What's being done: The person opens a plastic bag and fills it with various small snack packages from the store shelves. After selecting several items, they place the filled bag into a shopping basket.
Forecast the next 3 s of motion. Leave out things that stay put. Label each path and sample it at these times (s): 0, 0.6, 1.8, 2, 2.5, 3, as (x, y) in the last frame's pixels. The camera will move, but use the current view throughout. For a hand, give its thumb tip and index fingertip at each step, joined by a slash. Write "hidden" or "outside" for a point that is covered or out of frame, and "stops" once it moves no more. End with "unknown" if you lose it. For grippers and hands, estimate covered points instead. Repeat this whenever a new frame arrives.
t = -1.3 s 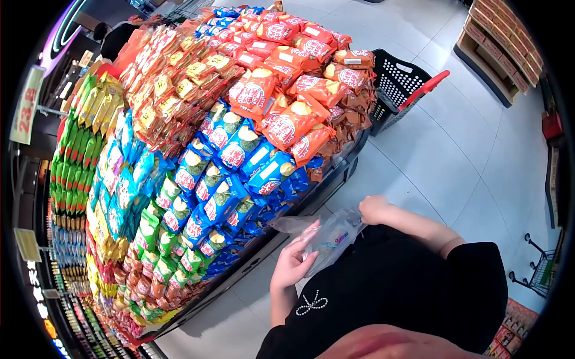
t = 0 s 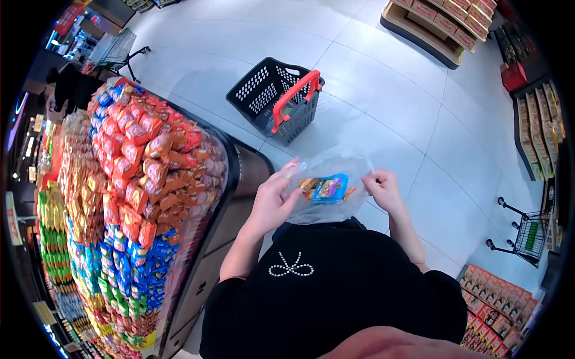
clear plastic bag with snack packets: (327, 188) (375, 65) outside outside outside (192, 1)
left hand: (297, 193)/(299, 170) (349, 62)/(351, 46) outside outside outside (189, 7)/(187, 8)
right hand: (362, 179)/(368, 190) (409, 67)/(413, 75) outside outside outside outside

